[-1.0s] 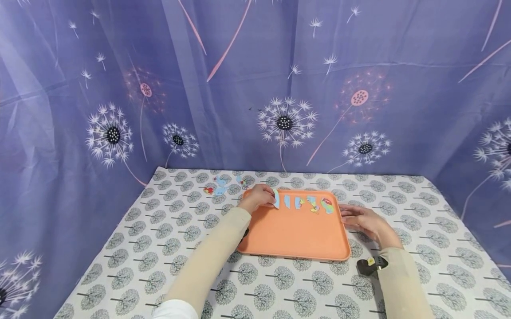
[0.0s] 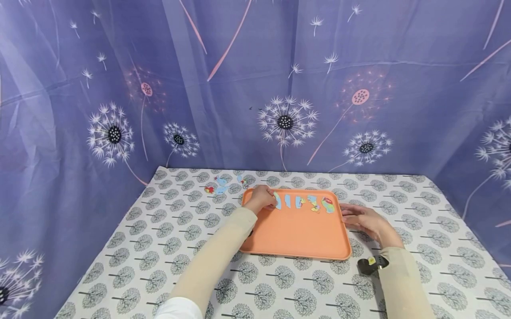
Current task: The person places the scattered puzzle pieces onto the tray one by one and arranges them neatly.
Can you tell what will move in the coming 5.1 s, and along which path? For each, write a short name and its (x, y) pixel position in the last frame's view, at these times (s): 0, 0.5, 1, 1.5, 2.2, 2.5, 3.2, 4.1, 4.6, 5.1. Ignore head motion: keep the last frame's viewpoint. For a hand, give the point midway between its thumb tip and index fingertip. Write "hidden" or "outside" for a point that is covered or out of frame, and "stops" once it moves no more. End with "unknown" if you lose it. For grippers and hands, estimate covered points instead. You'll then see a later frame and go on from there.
red picture puzzle piece: (210, 189) (210, 189) (210, 189) (210, 189) (211, 189) (209, 188) (220, 186) (260, 188) (268, 196) (269, 198)
left hand: (278, 201) (277, 196) (255, 180) (214, 179) (211, 190) (212, 189) (221, 182) (261, 186) (270, 193) (271, 196)

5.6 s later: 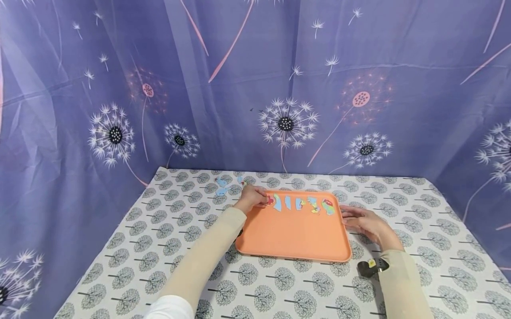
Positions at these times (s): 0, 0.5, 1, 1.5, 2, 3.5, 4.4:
small light blue puzzle piece: (221, 191) (221, 191) (221, 191) (221, 191) (223, 189) (237, 189) (258, 198)
left hand: (271, 198) (265, 189) (240, 175) (221, 183) (225, 190) (236, 187) (260, 196)

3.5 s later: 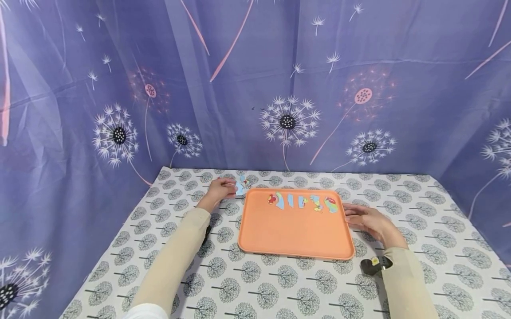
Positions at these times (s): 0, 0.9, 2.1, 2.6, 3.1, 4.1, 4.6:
small light blue puzzle piece: (240, 188) (261, 197) stops
left hand: (239, 186) (262, 195) (251, 188) (242, 181) (246, 180) (245, 176) (245, 176)

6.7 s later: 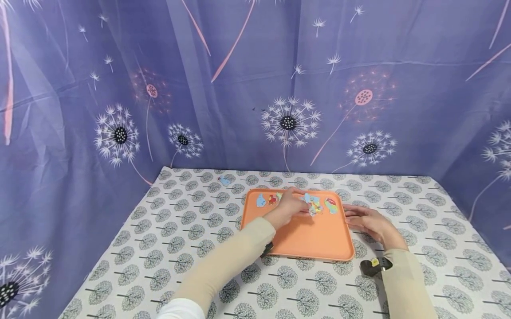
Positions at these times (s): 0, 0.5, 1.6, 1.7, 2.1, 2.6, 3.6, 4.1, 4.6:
long blue multicolored puzzle piece: (311, 205) (323, 215) (329, 227) stops
left hand: (311, 200) (325, 210) (330, 221) (330, 221) (322, 211) (290, 188) (224, 178) stops

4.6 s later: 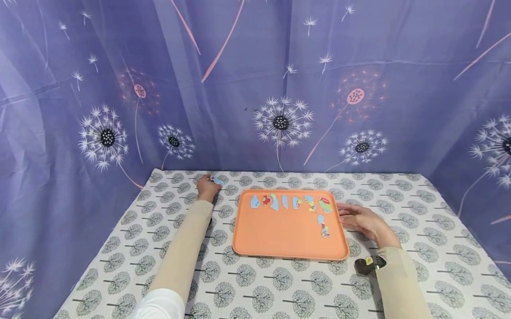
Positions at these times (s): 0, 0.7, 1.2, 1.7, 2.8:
notched light blue puzzle piece: (217, 181) (219, 179) (241, 179) (281, 201) (305, 223)
left hand: (218, 180) (219, 176) (240, 177) (281, 197) (306, 218)

